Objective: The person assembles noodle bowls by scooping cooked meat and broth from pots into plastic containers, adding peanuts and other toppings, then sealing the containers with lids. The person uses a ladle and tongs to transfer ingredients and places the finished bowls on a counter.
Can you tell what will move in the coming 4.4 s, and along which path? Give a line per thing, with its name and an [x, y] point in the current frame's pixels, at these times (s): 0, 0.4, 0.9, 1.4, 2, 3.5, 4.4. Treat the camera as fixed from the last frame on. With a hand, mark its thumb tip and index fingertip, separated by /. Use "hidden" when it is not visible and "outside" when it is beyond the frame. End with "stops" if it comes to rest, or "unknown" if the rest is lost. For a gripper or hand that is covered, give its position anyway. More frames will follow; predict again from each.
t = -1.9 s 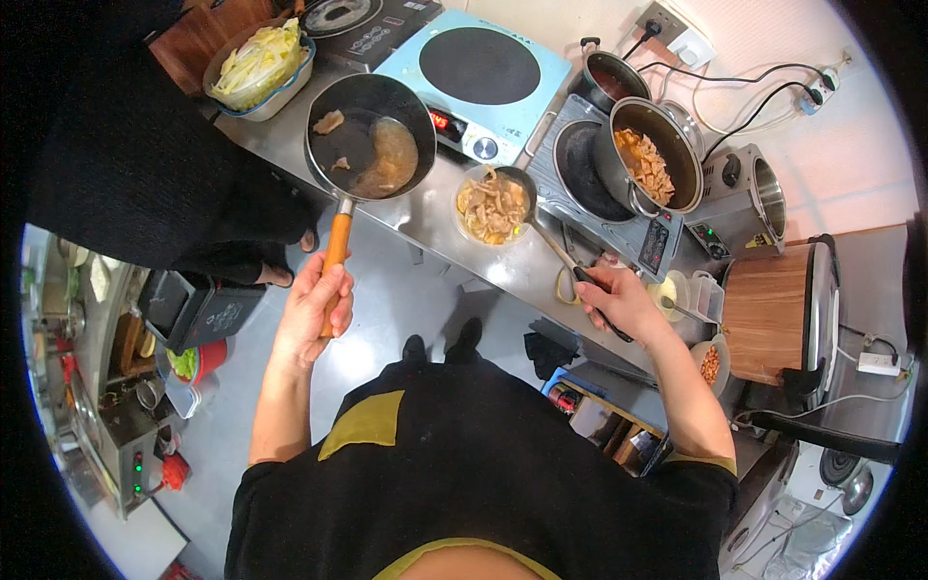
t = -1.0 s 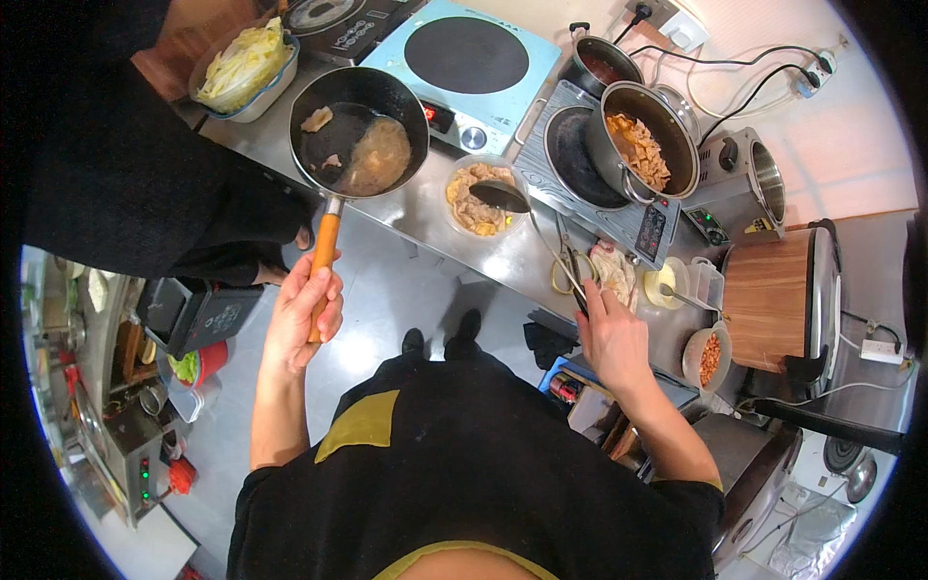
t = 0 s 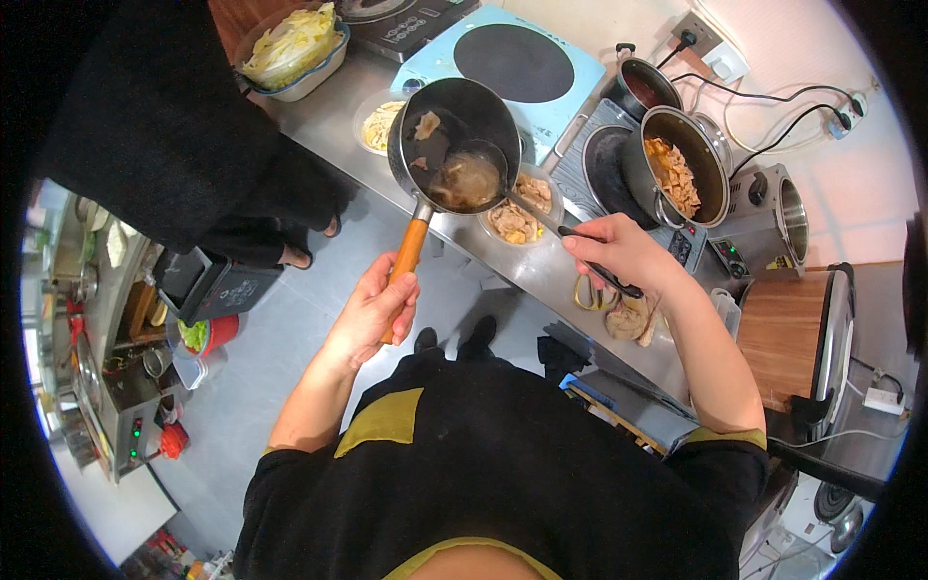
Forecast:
saucepan with wooden handle: [454, 148] [446, 143] [413, 129] [417, 128] [418, 129] [381, 142] [435, 136]
metal ladle with black handle: [534, 212] [549, 216] [594, 241] [594, 232] [700, 221] [686, 208] [686, 208]
scissors with gold handles: [592, 287] [592, 287] [592, 287] [592, 287] [592, 287] [576, 222] [577, 261]
left hand: [412, 275]/[422, 262] [407, 272]/[413, 258] [375, 254]/[381, 243] [373, 251]/[381, 241] [366, 258]/[379, 246] [351, 274]/[363, 260] [377, 269]/[392, 255]
right hand: [567, 245]/[582, 266] [595, 249]/[595, 267] [626, 294]/[627, 302] [629, 306]/[639, 282] [717, 236]/[713, 248] [590, 235]/[578, 214] [601, 275]/[606, 248]

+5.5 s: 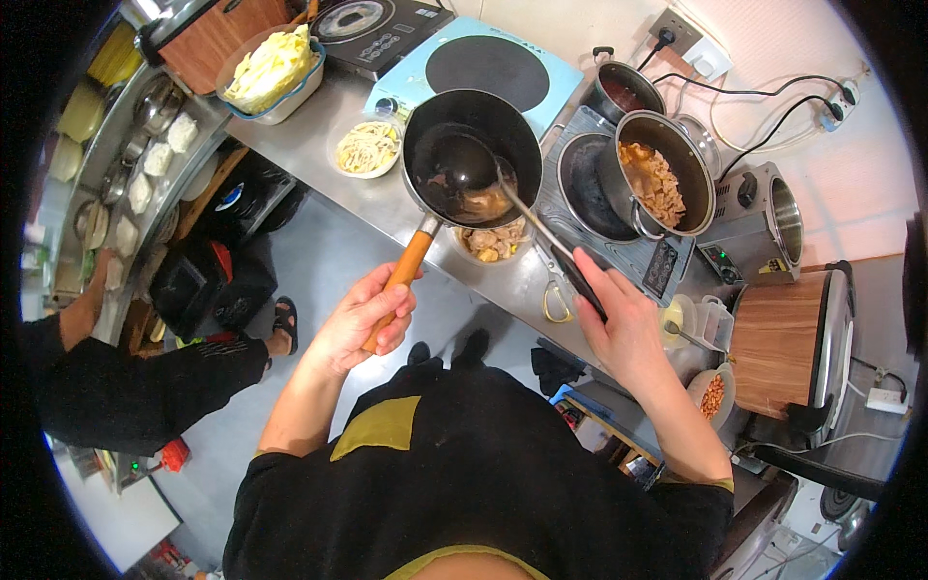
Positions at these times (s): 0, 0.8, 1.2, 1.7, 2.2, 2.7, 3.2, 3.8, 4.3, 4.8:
saucepan with wooden handle: [470, 159] [341, 168] [348, 167] [425, 164] [456, 160] [444, 160] [432, 175] [573, 93] [690, 190] outside
metal ladle with black handle: [522, 210] [528, 246] [529, 265] [603, 237] [590, 260] [581, 270] [555, 271] [712, 233] [721, 260] [697, 197]
left hand: [405, 286]/[422, 275] [308, 295]/[324, 283] [310, 292]/[326, 282] [373, 304]/[378, 283] [403, 296]/[395, 269] [389, 300]/[382, 271] [379, 317]/[373, 289] [509, 239]/[507, 213] [587, 256]/[596, 220] [406, 64]/[403, 65]
right hand: [583, 302]/[585, 254] [580, 340]/[574, 299] [594, 370]/[587, 331] [628, 352]/[645, 314] [607, 365]/[625, 330] [597, 369]/[616, 336] [583, 370]/[600, 334] [702, 337]/[724, 307] [712, 312]/[732, 286] [703, 274]/[720, 251]

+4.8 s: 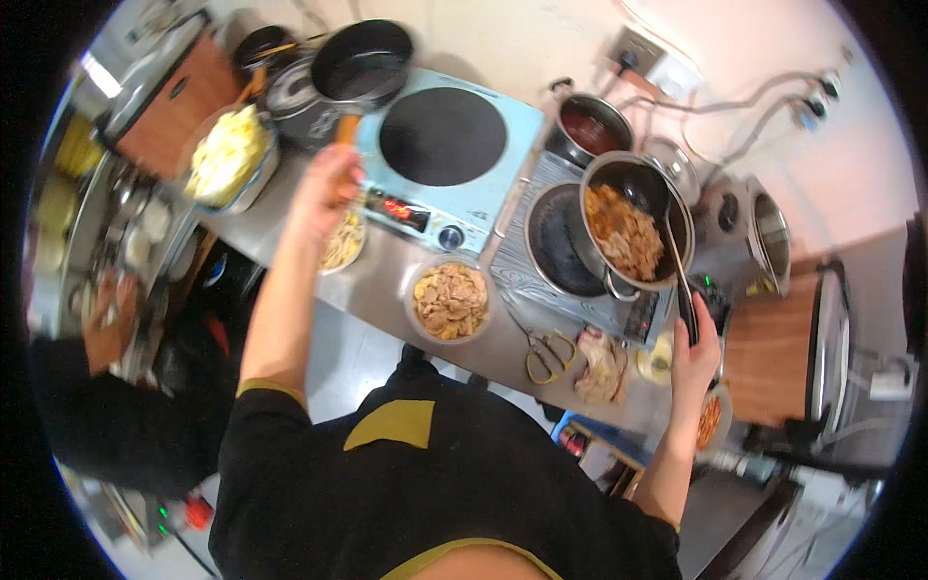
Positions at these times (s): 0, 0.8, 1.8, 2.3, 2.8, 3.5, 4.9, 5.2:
saucepan with wooden handle: [361, 67] [298, 84] stops
metal ladle with black handle: [671, 244] [684, 239] [631, 144] [618, 146] [600, 152] [668, 200] [643, 256] [643, 256]
clear plastic bowl of noodles and meat: [450, 300] [450, 300] [456, 263] [503, 174] [504, 169] [506, 190] [446, 286] [454, 293]
scissors with gold handles: [536, 342] [536, 342] [536, 342] [536, 342] [536, 342] [536, 342] [508, 316] [498, 292]
left hand: [350, 150]/[348, 149] [266, 136]/[277, 131] [399, 266]/[429, 262] [456, 170]/[478, 175] [459, 161]/[477, 174] [452, 180]/[475, 188] [388, 285]/[413, 284] [394, 287]/[420, 292]
right hand: [683, 324]/[699, 297] [702, 312]/[712, 295] [674, 156]/[666, 157] [707, 174]/[689, 168] [677, 198]/[665, 179] [720, 298]/[725, 263] [531, 337]/[513, 300] [523, 316]/[507, 277]

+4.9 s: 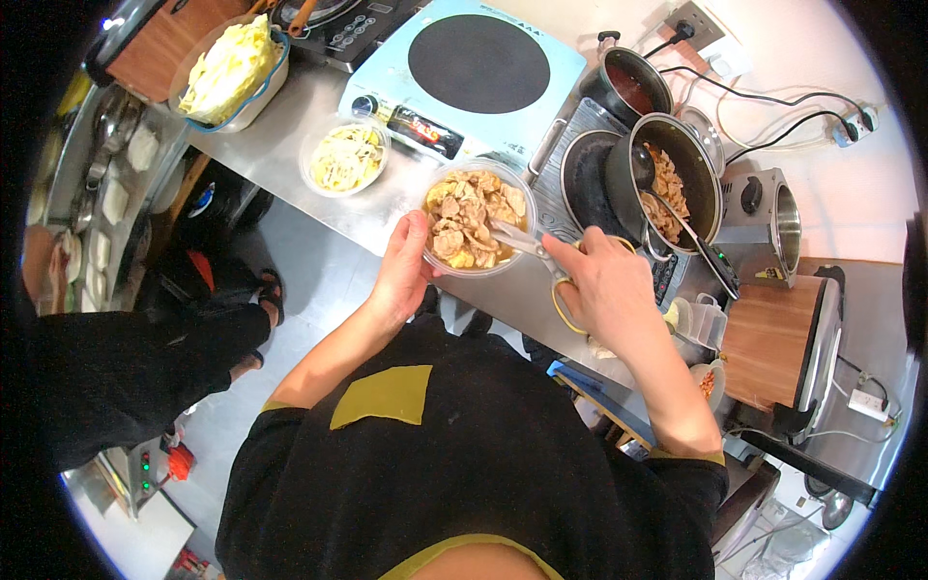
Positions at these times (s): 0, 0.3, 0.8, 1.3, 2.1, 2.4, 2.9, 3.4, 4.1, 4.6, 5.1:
clear plastic bowl of noodles and meat: [476, 219] [485, 227] [488, 225] [492, 216] [501, 226] [502, 228] [505, 219] [520, 223] [527, 222] [512, 211] [553, 206]
scissors with gold handles: [554, 258] [548, 231] [568, 232] [556, 268] [543, 257] [571, 255] [606, 276] [593, 293] [679, 240] [667, 216] [708, 209]
left hand: [413, 212]/[436, 214] [421, 214]/[445, 223] [420, 214]/[450, 214] [424, 201]/[450, 209] [435, 207]/[460, 217] [436, 207]/[466, 217] [437, 200]/[464, 207] [450, 200]/[481, 203] [466, 198]/[491, 201] [453, 194]/[472, 193] [498, 185]/[514, 188]
right hand: [571, 283]/[557, 242] [566, 259]/[555, 216] [582, 263]/[572, 222] [590, 296]/[577, 254] [571, 286]/[554, 246] [610, 278]/[586, 239] [631, 310]/[618, 268] [627, 320]/[611, 280] [702, 276]/[697, 239] [684, 225]/[679, 215] [732, 234]/[720, 204]

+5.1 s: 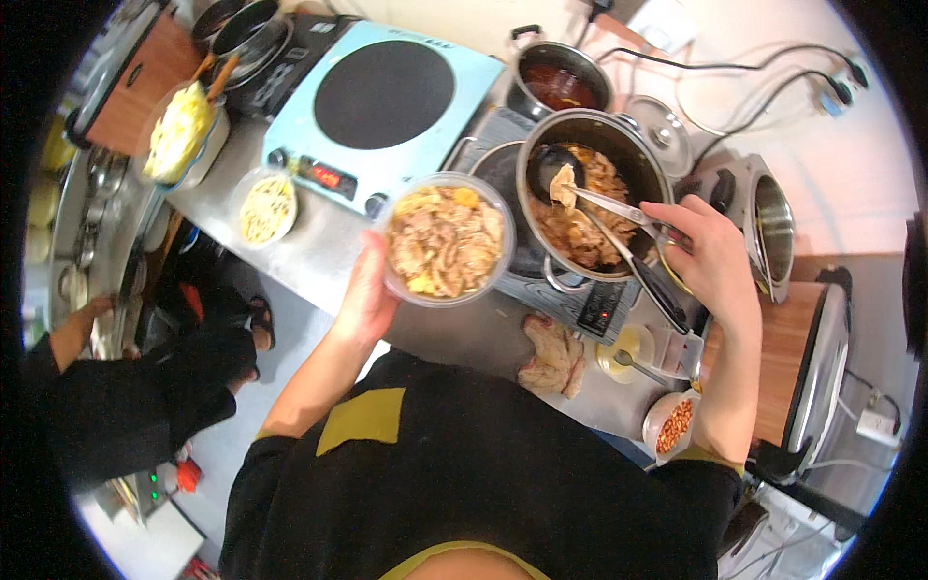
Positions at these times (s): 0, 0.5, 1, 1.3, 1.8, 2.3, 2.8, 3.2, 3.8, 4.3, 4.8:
clear plastic bowl of noodles and meat: [444, 239] [430, 248] [407, 250] [397, 244] [372, 231] [328, 232] [354, 260] [361, 264] [352, 257] [377, 243] [384, 217]
scissors with gold handles: [642, 220] [555, 241] [505, 253] [526, 286] [491, 316] [474, 294] [420, 282] [423, 270] [446, 292] [508, 348] [472, 326]
slice of cooked meat: [564, 186] [464, 232] [434, 236] [438, 226] [438, 226] [419, 263] [345, 253] [359, 262] hidden hidden hidden
left hand: [365, 230]/[410, 223] [348, 241]/[398, 230] [325, 241]/[377, 232] [316, 238]/[365, 229] [305, 229]/[345, 220] [261, 237]/[298, 224] [291, 256]/[323, 251] [296, 260]/[331, 258] [283, 254]/[334, 243] [307, 233]/[355, 229] [306, 209]/[359, 197]
right hand: [674, 251]/[654, 213] [591, 279]/[569, 231] [536, 287]/[512, 240] [546, 334]/[537, 280] [488, 348]/[495, 302] [482, 313]/[475, 286] [439, 315]/[431, 278] [432, 311]/[453, 272] [452, 345]/[463, 288] [495, 374]/[511, 342] [650, 319]/[652, 299]

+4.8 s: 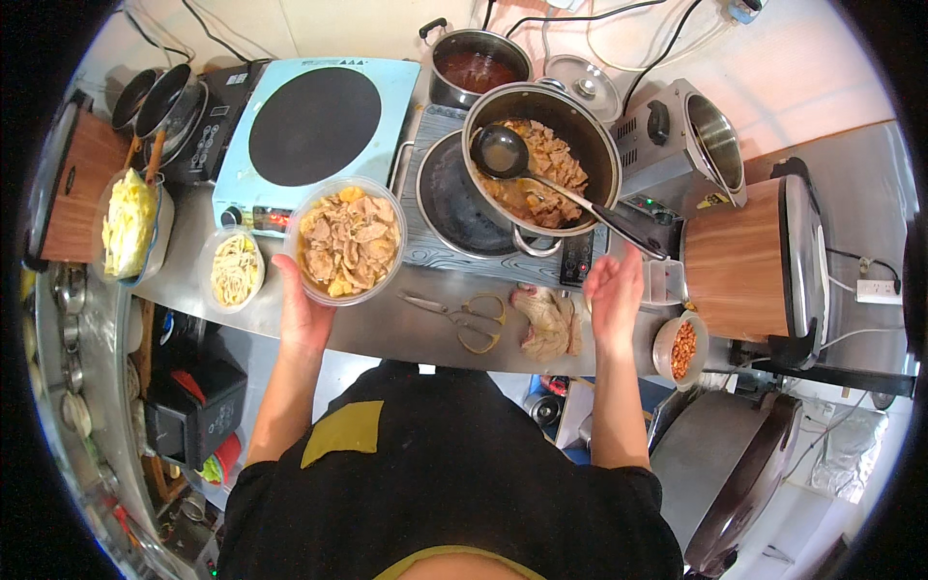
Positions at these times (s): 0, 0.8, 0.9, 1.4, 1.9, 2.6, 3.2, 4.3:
metal ladle with black handle: [563, 191] [551, 57] [520, 59] [522, 59] [535, 56] [483, 68] [565, 148] [492, 181]
clear plastic bowl of noodles and meat: [347, 241] [360, 172] [355, 172] [367, 147] [386, 133] [384, 136] [373, 160] [511, 325]
left hand: [272, 256]/[317, 230] [284, 197]/[331, 175] [282, 197]/[328, 177] [298, 166]/[338, 152] [318, 151]/[355, 142] [308, 153]/[349, 146] [300, 179]/[337, 166] [455, 320]/[483, 307]
right hand: [623, 257]/[619, 238] [597, 88]/[597, 71] [547, 83]/[542, 67] [560, 56]/[557, 53] [626, 44]/[607, 47] [613, 87]/[598, 72] [691, 206]/[663, 192] [641, 306]/[634, 304]

